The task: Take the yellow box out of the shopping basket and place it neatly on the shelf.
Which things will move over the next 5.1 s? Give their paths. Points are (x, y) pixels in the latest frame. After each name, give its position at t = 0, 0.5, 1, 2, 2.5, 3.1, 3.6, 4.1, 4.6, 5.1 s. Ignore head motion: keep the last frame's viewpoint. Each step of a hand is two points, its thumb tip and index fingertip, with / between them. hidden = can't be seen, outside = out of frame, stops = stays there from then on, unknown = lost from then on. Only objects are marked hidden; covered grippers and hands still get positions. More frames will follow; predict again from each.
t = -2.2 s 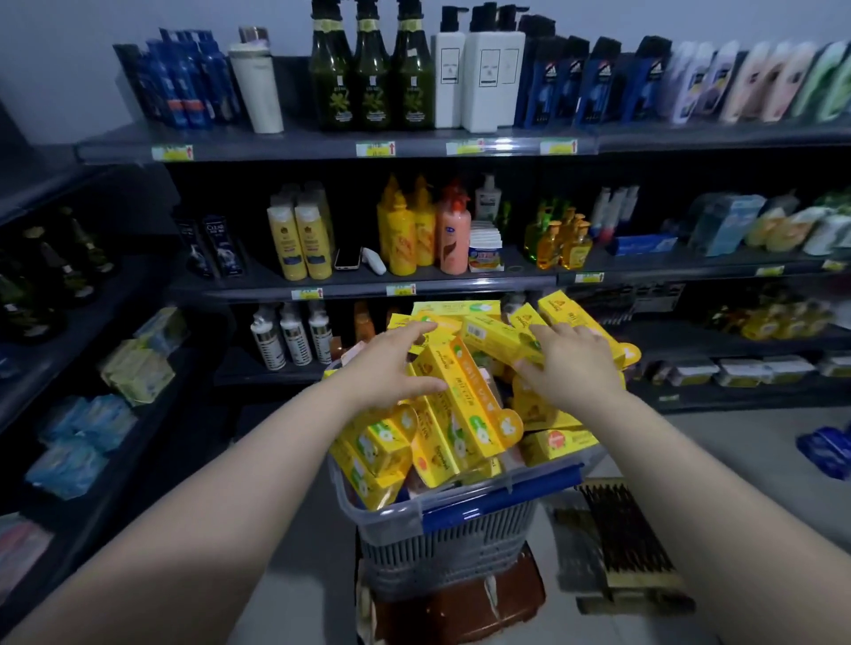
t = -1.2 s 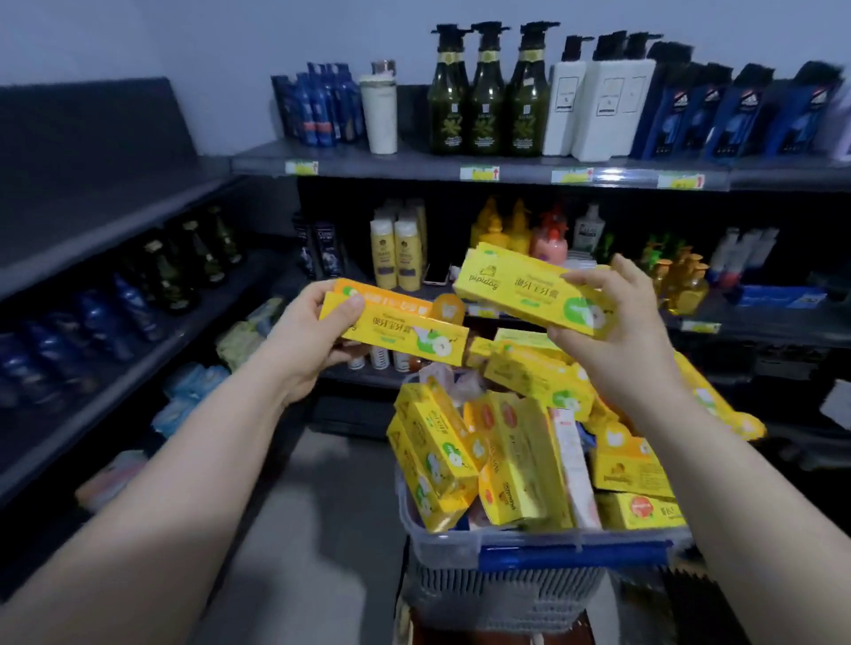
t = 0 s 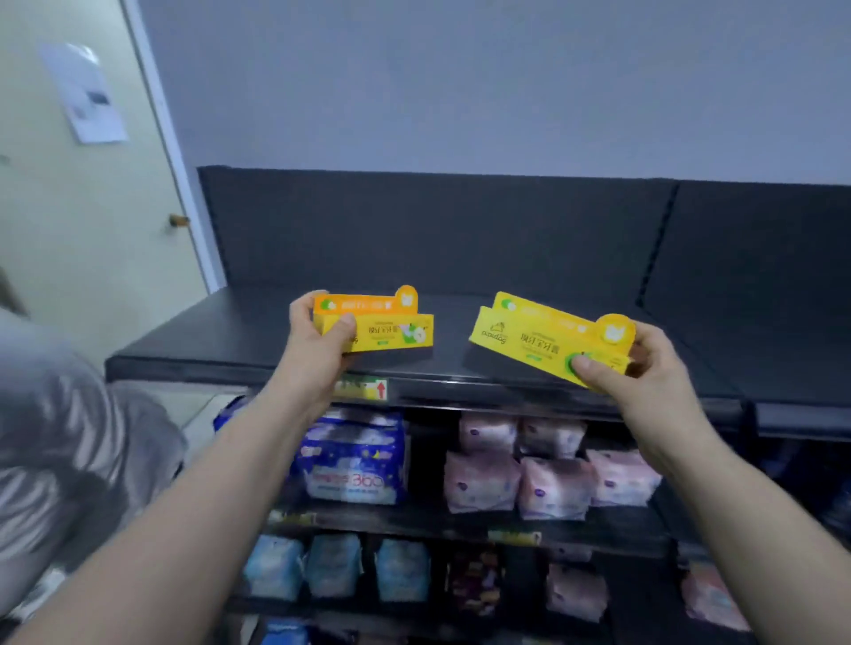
yellow box with green apple and orange tab: (376, 323) (297, 311) (276, 292) (294, 266) hidden hidden hidden hidden hidden hidden
yellow box with green apple and yellow tab: (552, 339) (406, 304) (355, 294) (261, 280) hidden hidden hidden hidden hidden hidden
left hand: (348, 314)/(330, 291) (269, 300)/(258, 284) (242, 286)/(244, 269) (293, 269)/(285, 232) (592, 361)/(598, 312) outside unknown
right hand: (574, 361)/(600, 324) (417, 307)/(431, 283) (360, 299)/(373, 276) (327, 277)/(341, 244) (644, 392)/(683, 336) outside unknown

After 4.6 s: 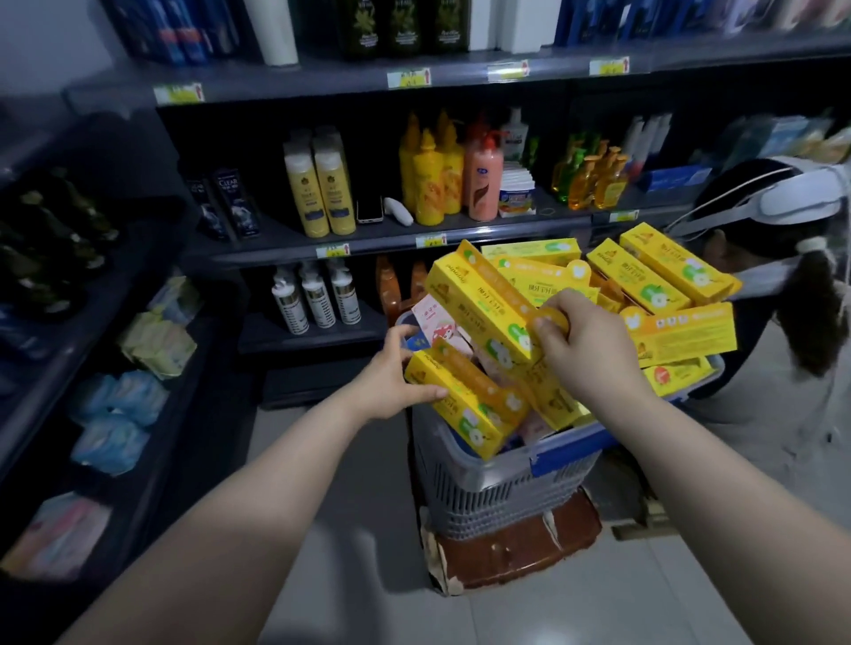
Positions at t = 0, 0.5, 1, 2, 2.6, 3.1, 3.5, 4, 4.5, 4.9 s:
yellow box with green apple and orange tab: (463, 399) (254, 376) hidden hidden hidden hidden hidden hidden hidden hidden
yellow box with green apple and orange tab: (485, 303) (342, 303) outside hidden hidden hidden hidden hidden hidden hidden
left hand: (448, 391)/(419, 330) (218, 388)/(193, 370) unknown
right hand: (538, 314)/(542, 309) (396, 286)/(393, 288) outside unknown

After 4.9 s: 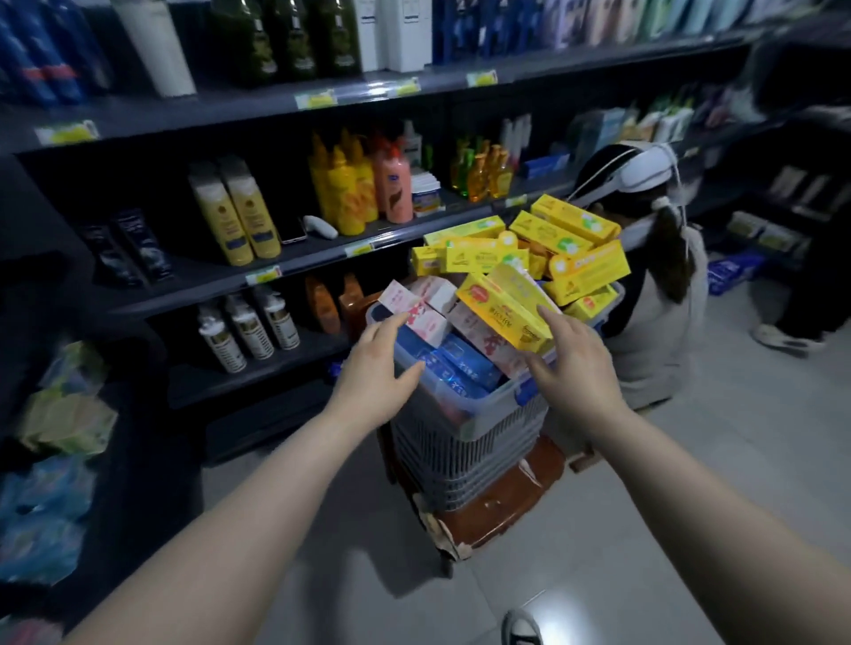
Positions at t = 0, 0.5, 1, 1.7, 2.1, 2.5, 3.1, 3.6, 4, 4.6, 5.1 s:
yellow box with red strawberry: (503, 313) (502, 313) (444, 286) hidden hidden hidden hidden hidden hidden hidden hidden
yellow box with red strawberry: (525, 293) (524, 293) (510, 246) outside hidden hidden hidden hidden hidden hidden hidden
left hand: (423, 360)/(407, 309) (491, 294)/(461, 275) (403, 262)/(413, 265) unknown
right hand: (526, 351)/(541, 303) (533, 287)/(531, 274) (513, 243)/(520, 246) outside unknown

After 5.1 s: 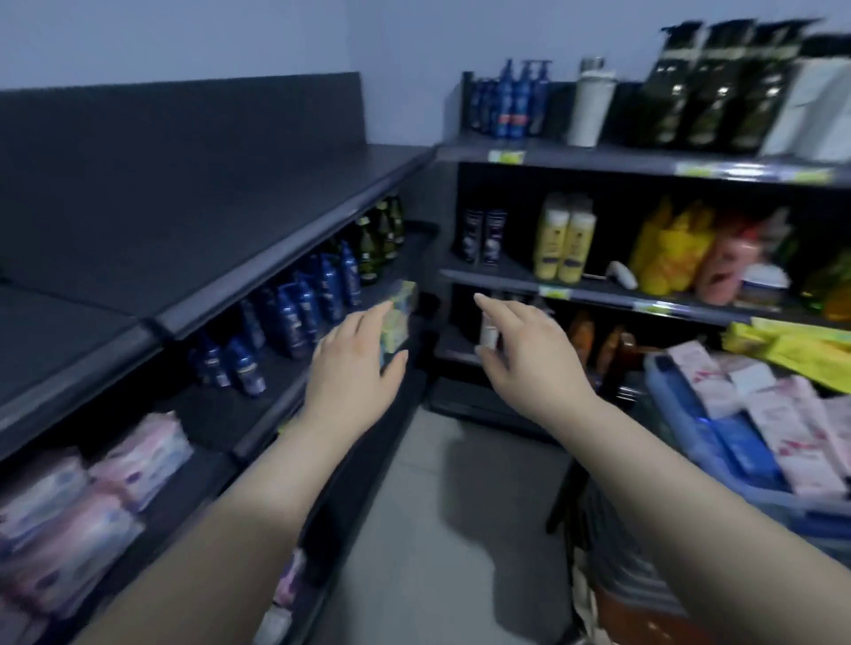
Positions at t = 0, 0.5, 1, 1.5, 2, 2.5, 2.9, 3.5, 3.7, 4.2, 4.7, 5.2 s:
yellow box with green apple and orange tab: hidden (750, 337) (750, 337) (737, 338) (747, 314) (661, 300) (439, 329) outside hidden hidden hidden hidden
yellow box with green apple and yellow tab: (804, 356) (804, 356) (804, 356) (816, 362) (847, 341) (780, 275) (527, 297) outside outside hidden hidden hidden
left hand: (401, 350)/(387, 299) (643, 341)/(649, 302) (759, 339)/(756, 314) (743, 346)/(739, 317) (755, 322)/(755, 304) (635, 303)/(641, 284) (408, 371)/(404, 331) unknown
right hand: (478, 343)/(478, 289) (732, 381)/(751, 340) outside outside/(846, 345) outside (802, 265)/(816, 262) (556, 278)/(562, 279) outside outside unknown

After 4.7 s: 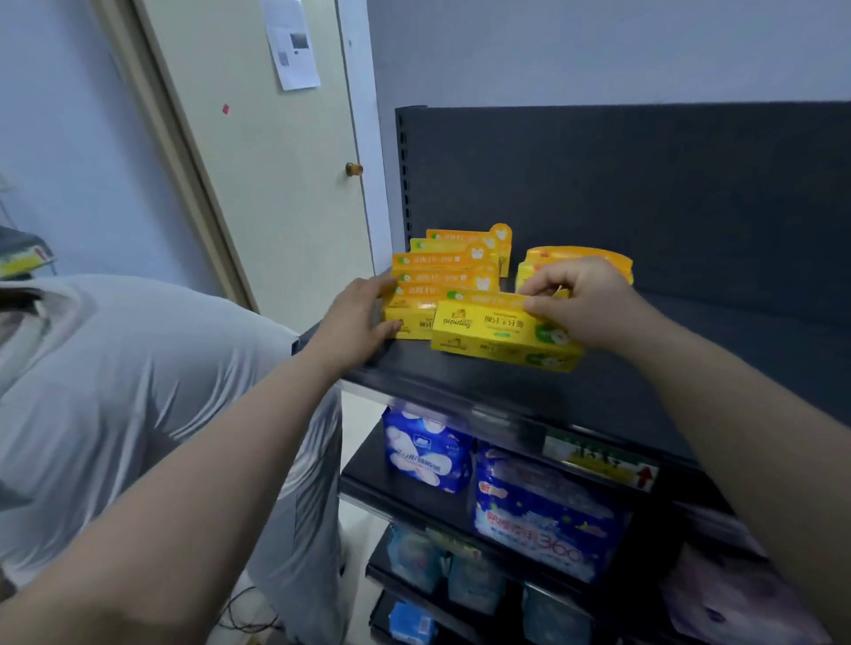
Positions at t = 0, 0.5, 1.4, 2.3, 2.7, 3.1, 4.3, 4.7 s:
yellow box with green apple and orange tab: (419, 311) (455, 302) stops
yellow box with green apple and yellow tab: (505, 331) (444, 323) stops
left hand: (392, 323)/(390, 283) (462, 280)/(466, 242) unknown
right hand: (526, 299)/(515, 296) (512, 303)/(521, 262) unknown

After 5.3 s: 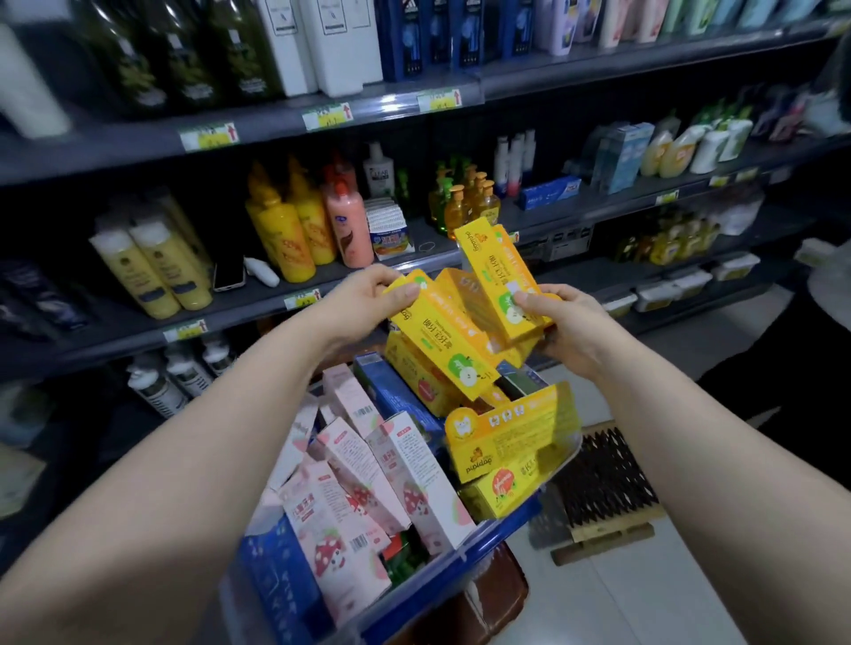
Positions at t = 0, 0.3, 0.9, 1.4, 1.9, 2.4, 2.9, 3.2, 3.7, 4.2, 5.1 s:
yellow box with green apple and orange tab: (443, 332) (301, 328) hidden hidden hidden hidden hidden hidden hidden hidden hidden
yellow box with green apple and orange tab: (503, 277) (429, 269) outside hidden hidden hidden hidden hidden hidden hidden hidden
yellow box with red strawberry: (481, 317) (412, 313) outside hidden hidden hidden hidden hidden hidden hidden hidden
left hand: (415, 286)/(411, 291) (238, 300)/(245, 312) unknown
right hand: (512, 296)/(521, 294) (442, 292)/(454, 279) outside unknown

